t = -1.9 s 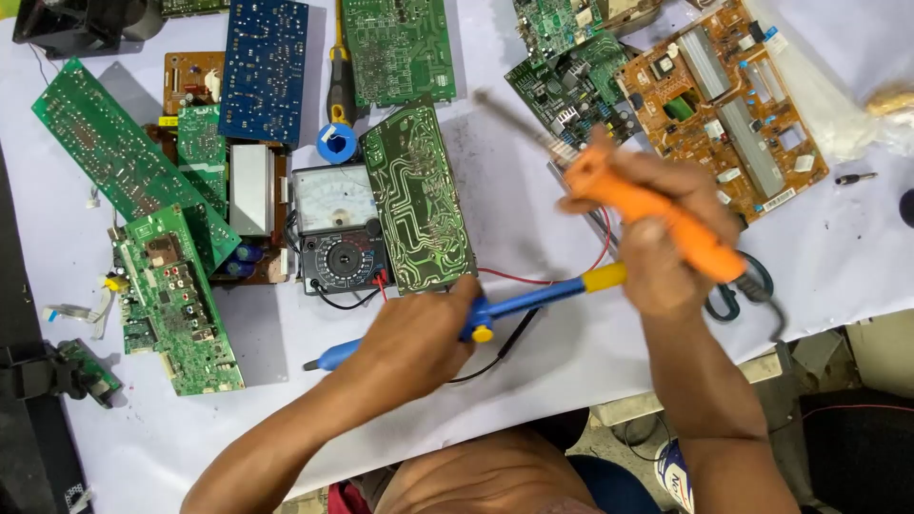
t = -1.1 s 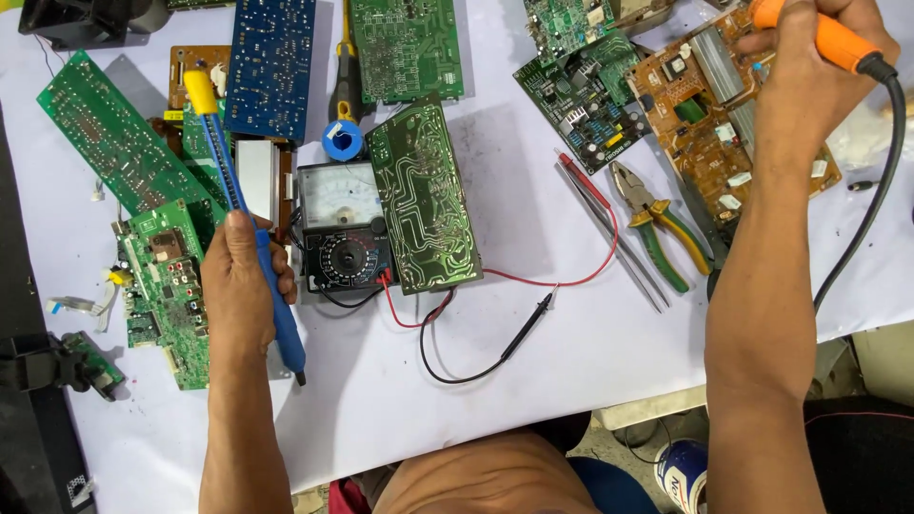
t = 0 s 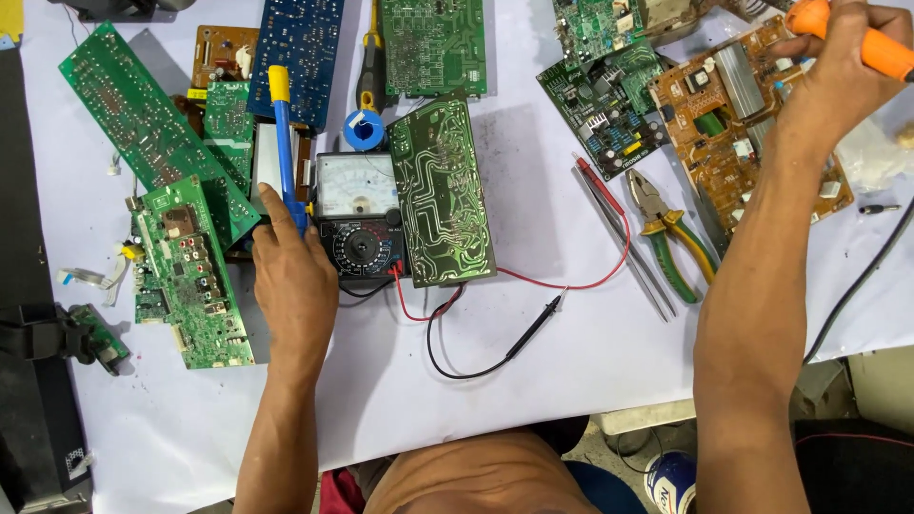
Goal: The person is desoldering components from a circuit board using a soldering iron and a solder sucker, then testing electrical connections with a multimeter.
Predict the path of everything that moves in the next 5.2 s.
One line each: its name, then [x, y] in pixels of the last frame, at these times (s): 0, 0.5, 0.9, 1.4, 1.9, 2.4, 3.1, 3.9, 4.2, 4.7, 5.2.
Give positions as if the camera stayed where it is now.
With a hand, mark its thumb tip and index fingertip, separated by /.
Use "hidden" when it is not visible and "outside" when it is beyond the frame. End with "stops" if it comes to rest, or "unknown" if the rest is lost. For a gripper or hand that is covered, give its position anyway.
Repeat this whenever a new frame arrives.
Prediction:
orange soldering iron: [851, 36] [809, 41] [791, 64] stops
dark green circuit board with bright traces: [441, 190] [441, 190] [440, 190] [454, 188] [472, 183] stops
red multimeter probe: [600, 187] [600, 187] [600, 187] [600, 187] [600, 187] [590, 180] [563, 280] [450, 295] [409, 290] [394, 279] [266, 286]
black multimeter probe: [534, 327] [534, 327] [534, 327] [534, 327] [534, 327] [523, 315] [289, 287] [322, 256] [276, 309] [336, 290] [219, 267]
left hand: [312, 230]/[259, 190] [334, 242]/[281, 205] [432, 244]/[398, 203] [443, 219]/[416, 186] [442, 265]/[421, 222] [523, 343]/[529, 337] [316, 345]/[316, 282] [353, 257]/[358, 202] [298, 325]/[303, 260] [379, 274]/[394, 259] [194, 313]/[225, 269]
right hand: outside/[838, 17] outside/[797, 18] [760, 75]/[740, 80] [482, 216]/[483, 169] [516, 193]/[509, 175] [603, 187]/[607, 164] [572, 283]/[556, 258] [455, 306]/[461, 285] [412, 303]/[387, 270] [403, 294]/[391, 266] [442, 348]/[444, 336]

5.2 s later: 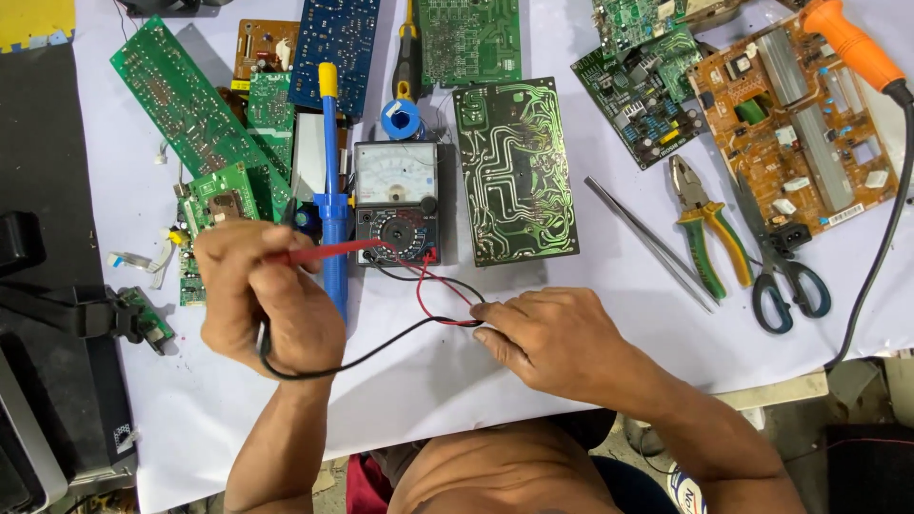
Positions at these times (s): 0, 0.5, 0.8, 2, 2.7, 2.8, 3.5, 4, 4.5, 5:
red multimeter probe: [321, 253] [461, 263] [815, 119] [888, 285] [604, 180] [603, 179] [601, 149] [605, 170] stops
black multimeter probe: [284, 228] [410, 246] [376, 286] [348, 344] [481, 208] [485, 206] [497, 202] stops
left hand: [259, 271]/[283, 235] [438, 274]/[459, 233] [410, 253]/[432, 224] [379, 297]/[383, 288] [500, 205]/[509, 178] [504, 203]/[512, 177] [520, 190]/[522, 177] [520, 193]/[524, 179] [522, 191]/[524, 177] [526, 192]/[531, 175]
right hand: [482, 326]/[483, 315] [469, 283]/[467, 246] [761, 143]/[746, 112] [910, 277]/[869, 251] [565, 176]/[560, 179] [567, 175]/[559, 175] [556, 149]/[556, 144] [563, 163]/[561, 159] [563, 163]/[562, 160] [573, 159]/[570, 160]

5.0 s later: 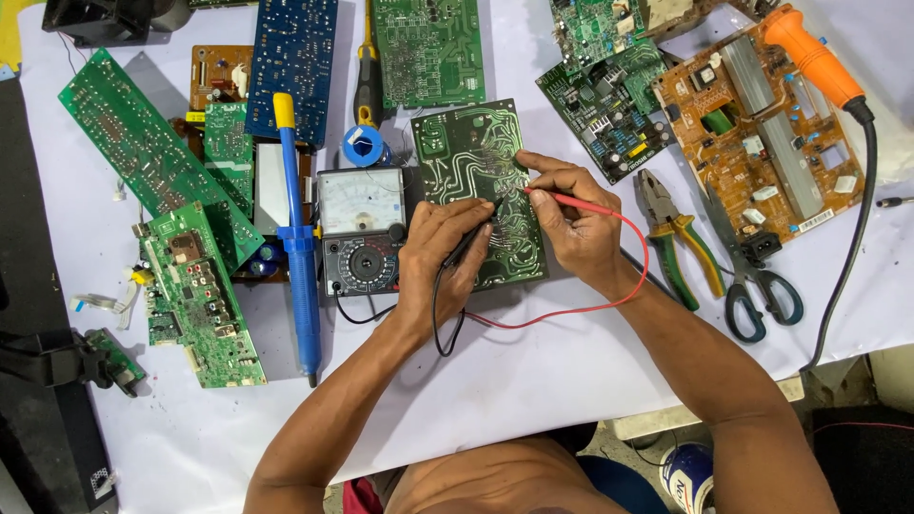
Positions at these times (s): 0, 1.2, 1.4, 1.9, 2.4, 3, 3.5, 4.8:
red multimeter probe: [568, 201] [577, 199] [578, 200] [576, 194] [575, 196] [571, 192] [561, 175] [544, 182]
left hand: [489, 225]/[493, 209] [493, 229]/[498, 216] [493, 230]/[499, 217] [491, 228]/[498, 214] [494, 223]/[500, 210] [487, 213]/[490, 197] [487, 212]/[489, 195] [481, 207]/[481, 186]
right hand: [535, 188]/[533, 188] [540, 192]/[536, 196] [541, 192]/[538, 197] [539, 190]/[533, 199] [537, 184]/[535, 186] [535, 184]/[531, 172] [520, 169]/[518, 168] [519, 172]/[517, 158]

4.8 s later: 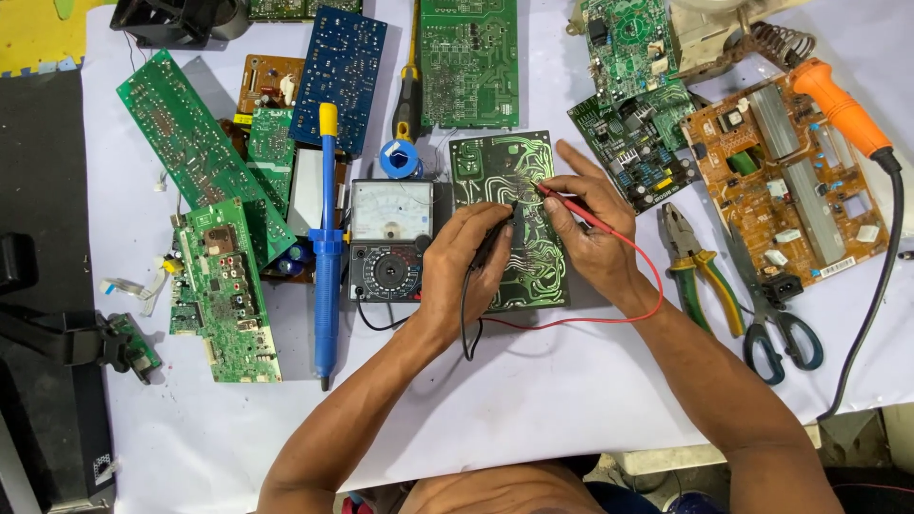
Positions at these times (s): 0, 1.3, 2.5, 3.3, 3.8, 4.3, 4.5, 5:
red multimeter probe: [573, 207] [582, 201] [594, 199] [610, 204] [608, 210] stops
black multimeter probe: [487, 244] [487, 238] [493, 225] [496, 233] [491, 245] stops
left hand: [511, 226]/[512, 206] [506, 222]/[511, 199] [515, 207]/[524, 187] [519, 219]/[530, 204] [518, 236]/[526, 224] [517, 237]/[528, 223] [524, 243]/[533, 230] [520, 244]/[532, 234]
right hand: [550, 196]/[548, 183] [556, 192]/[552, 180] [565, 188]/[562, 177] [573, 202]/[569, 201] [579, 217]/[572, 213] [578, 218]/[569, 215] [580, 219]/[571, 216] [577, 231]/[568, 227]

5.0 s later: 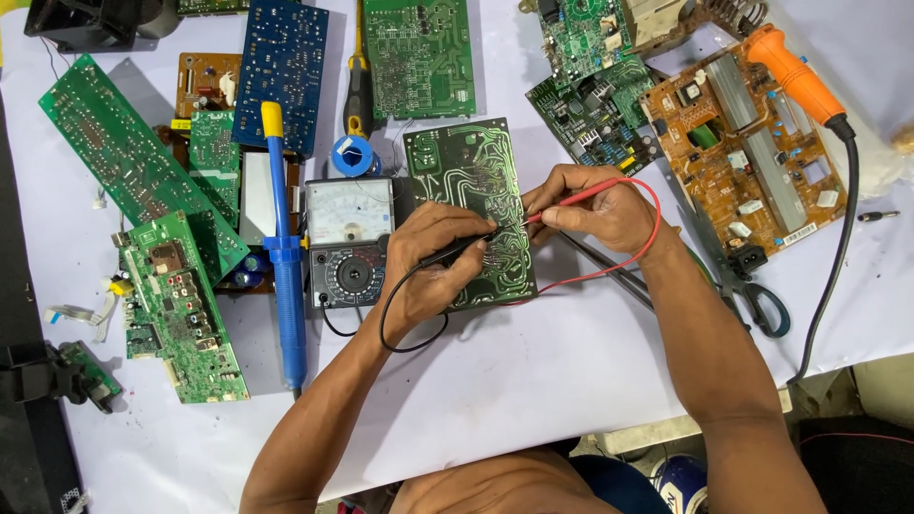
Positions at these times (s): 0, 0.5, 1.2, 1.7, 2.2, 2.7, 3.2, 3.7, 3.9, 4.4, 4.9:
red multimeter probe: [573, 198] [575, 192] [564, 173] [557, 196] [558, 201] [553, 202] [549, 197] [546, 197] [545, 200] [541, 197] [541, 185]
black multimeter probe: [454, 248] [453, 247] [447, 235] [452, 236] [449, 243] [443, 248] [439, 244] [440, 239] [442, 238] [443, 228] [444, 217]
left hand: [484, 238]/[495, 227] [479, 236]/[490, 223] [467, 219]/[476, 199] [472, 222]/[482, 204] [470, 227]/[480, 211] [465, 228]/[475, 213] [462, 223]/[470, 205] [460, 218]/[465, 196] [462, 217]/[465, 193] [458, 208]/[461, 184] [461, 196]/[462, 170]
right hand: [543, 219]/[535, 214] [548, 209]/[539, 207] [531, 177]/[527, 164] [524, 197]/[518, 187] [522, 202]/[516, 196] [518, 203]/[512, 194] [519, 194]/[511, 184] [514, 193]/[509, 180] [512, 191]/[506, 177] [510, 188]/[506, 170] [512, 178]/[517, 165]

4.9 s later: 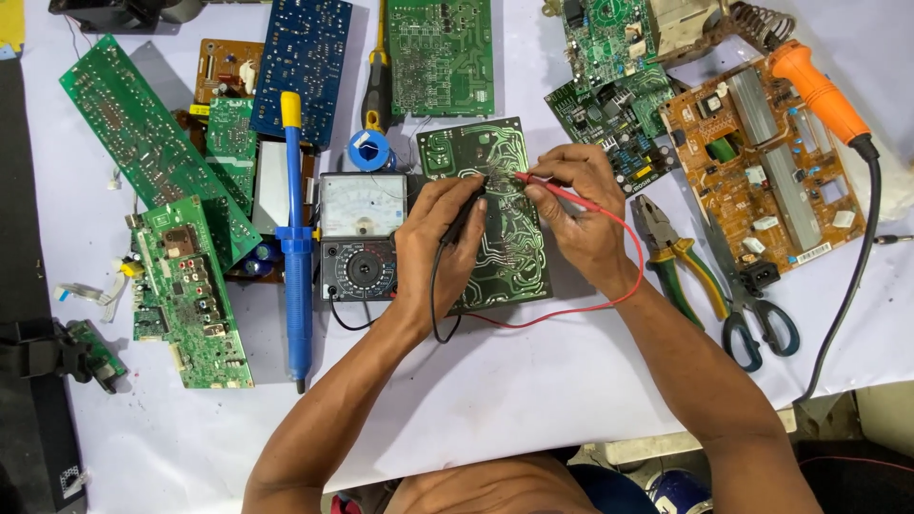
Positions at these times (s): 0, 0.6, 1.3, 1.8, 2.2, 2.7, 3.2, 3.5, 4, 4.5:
red multimeter probe: [558, 191] [568, 181] [564, 190] [559, 198] [566, 200] [571, 194] [573, 202] [573, 201] [573, 197] [576, 211]
black multimeter probe: [460, 218] [458, 224] [462, 220] [451, 220] [457, 228] [459, 227] [452, 236] [456, 236] [456, 243] [443, 248]
left hand: [478, 198]/[481, 172] [483, 199]/[487, 179] [484, 198]/[492, 180] [474, 200]/[481, 182] [484, 210]/[492, 196] [484, 211]/[493, 196] [484, 220]/[493, 208] [484, 221]/[493, 208] [482, 230]/[494, 218] [479, 243]/[490, 232]
right hand: [530, 183]/[536, 170] [533, 169]/[530, 165] [529, 178]/[529, 167] [530, 185]/[527, 174] [535, 192]/[533, 189] [540, 189]/[536, 185] [540, 200]/[536, 197] [540, 201]/[535, 199] [540, 204]/[535, 200] [543, 223]/[537, 221]

